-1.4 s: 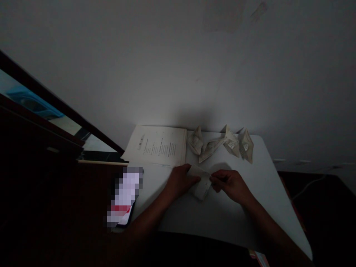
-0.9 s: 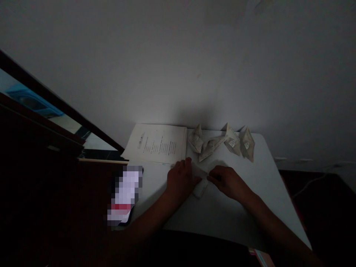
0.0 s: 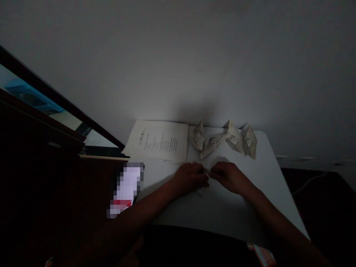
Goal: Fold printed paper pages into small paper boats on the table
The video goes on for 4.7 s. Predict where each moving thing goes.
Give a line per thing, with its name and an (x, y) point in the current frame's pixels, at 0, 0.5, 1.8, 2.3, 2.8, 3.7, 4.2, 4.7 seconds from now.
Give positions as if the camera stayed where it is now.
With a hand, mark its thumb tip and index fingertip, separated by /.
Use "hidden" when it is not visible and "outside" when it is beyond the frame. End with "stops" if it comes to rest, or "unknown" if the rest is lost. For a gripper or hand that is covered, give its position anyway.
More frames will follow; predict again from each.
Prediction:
partly folded printed paper: (202, 186) (203, 183) (204, 184) (204, 185) (206, 186) (206, 188) stops
left hand: (208, 185)/(205, 180) (207, 195)/(204, 182) (204, 178)/(203, 179) (203, 174)/(202, 182) (201, 176)/(193, 188) (201, 174)/(199, 174) (202, 176)/(199, 177) (198, 172)/(195, 175)
right hand: (210, 174)/(212, 178) (210, 175)/(212, 178) (216, 171)/(220, 184) (217, 174)/(222, 186) (219, 175)/(225, 188) stops

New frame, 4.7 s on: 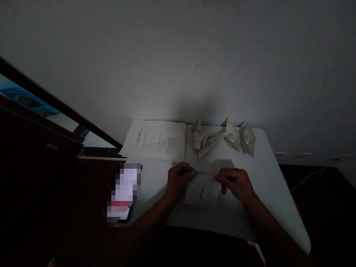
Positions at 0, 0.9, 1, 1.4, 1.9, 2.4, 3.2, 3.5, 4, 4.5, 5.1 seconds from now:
partly folded printed paper: (202, 190) (204, 188) (206, 188) (207, 184) (206, 182) (208, 184) (210, 186) (211, 187) (210, 184) (208, 175) (209, 170)
left hand: (196, 172)/(193, 175) (204, 172)/(205, 176) (204, 172)/(205, 176) (204, 169)/(205, 173) (201, 167)/(202, 170) (202, 165)/(200, 169) (209, 172)/(203, 182) (210, 172)/(203, 182) (209, 171)/(201, 180) (205, 167)/(201, 174) (202, 165)/(200, 171)
right hand: (216, 177)/(220, 187) (208, 173)/(210, 175) (209, 173)/(209, 176) (209, 171)/(209, 172) (208, 168)/(209, 168) (209, 168)/(211, 168) (210, 170)/(211, 169) (211, 169)/(210, 169) (210, 167)/(210, 168) (210, 167)/(210, 172) (215, 164)/(212, 168)

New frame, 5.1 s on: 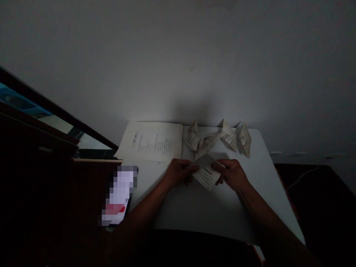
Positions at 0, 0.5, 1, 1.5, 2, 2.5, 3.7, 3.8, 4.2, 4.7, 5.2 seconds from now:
partly folded printed paper: (206, 172) (205, 170) (203, 166) (204, 170) (205, 163) (205, 163) (204, 166) (205, 172) (204, 175) (203, 179) (200, 177)
left hand: (199, 167)/(197, 173) (195, 165)/(196, 169) (198, 167)/(197, 171) (201, 169)/(200, 175) (204, 171)/(201, 176) (204, 171)/(201, 174) (200, 171)/(199, 170) (199, 177)/(200, 166) (195, 194)/(199, 175) (197, 192)/(203, 179) (195, 189)/(196, 182)
right hand: (212, 166)/(209, 169) (213, 166)/(208, 165) (212, 167)/(209, 168) (210, 170)/(206, 171) (208, 171)/(208, 173) (204, 176)/(204, 177) (217, 170)/(216, 163) (219, 171)/(216, 168) (222, 181)/(212, 175) (211, 192)/(208, 181) (212, 190)/(207, 184)

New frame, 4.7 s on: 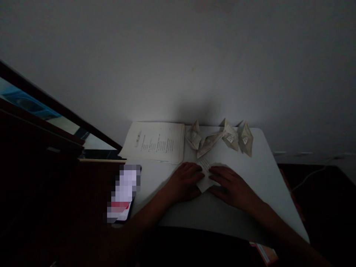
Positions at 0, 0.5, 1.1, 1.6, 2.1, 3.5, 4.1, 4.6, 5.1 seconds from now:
partly folded printed paper: (205, 177) (202, 176) (202, 179) (202, 179) (202, 176) (200, 183) stops
left hand: (199, 190)/(204, 177) (197, 187)/(198, 181) (191, 177)/(187, 178) (192, 176)/(188, 176) (191, 180)/(191, 173) (189, 174)/(186, 176) (194, 176)/(186, 175) (198, 177)/(186, 174) (198, 177)/(186, 174)
right hand: (213, 190)/(209, 179) (213, 188)/(208, 183) (212, 179)/(212, 181) (211, 177)/(212, 181) (211, 181)/(209, 177) (208, 173)/(212, 177) (207, 171)/(212, 176) (206, 171)/(211, 177) (203, 177)/(207, 168)

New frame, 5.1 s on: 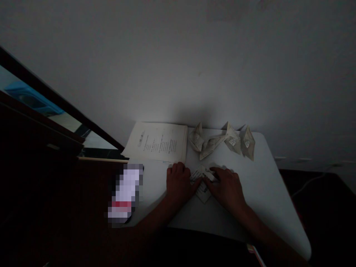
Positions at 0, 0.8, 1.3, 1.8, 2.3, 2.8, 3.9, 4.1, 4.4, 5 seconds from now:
left hand: (201, 178)/(189, 175) (190, 178)/(184, 181) (201, 180)/(202, 178) (201, 180)/(203, 174) (203, 181)/(204, 175) (208, 192)/(205, 183) (179, 176)/(184, 169) (184, 187)/(189, 176) (191, 190)/(195, 186) (195, 192)/(200, 186)
right hand: (206, 179)/(210, 170) (206, 177)/(211, 169) (208, 177)/(210, 169) (217, 179)/(219, 172) (223, 184)/(218, 182) (217, 185)/(215, 182) (212, 177)/(214, 163) (211, 177)/(211, 164) (212, 180)/(207, 175) (213, 176)/(210, 171)

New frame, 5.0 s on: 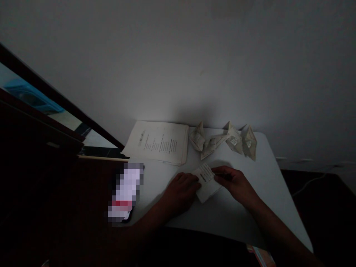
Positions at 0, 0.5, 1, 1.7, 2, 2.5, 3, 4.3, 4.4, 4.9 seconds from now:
partly folded printed paper: (206, 182) (205, 177) (203, 175) (202, 175) (202, 174) (202, 174) (206, 176) (201, 176) (201, 176) (208, 178)
left hand: (195, 192)/(201, 187) (196, 186)/(199, 183) (191, 177)/(188, 180) (190, 175)/(186, 177) (190, 174)/(186, 177) (194, 175)/(191, 174) (203, 176)/(204, 168) (185, 176)/(195, 174) (184, 178)/(195, 175) (200, 180)/(203, 179)
right hand: (215, 177)/(211, 172) (216, 189)/(210, 184) (214, 180)/(213, 182) (213, 177)/(215, 180) (212, 176)/(215, 180) (212, 176)/(216, 179) (212, 175)/(216, 179) (209, 174)/(217, 181) (209, 174)/(217, 181) (213, 174)/(216, 183)

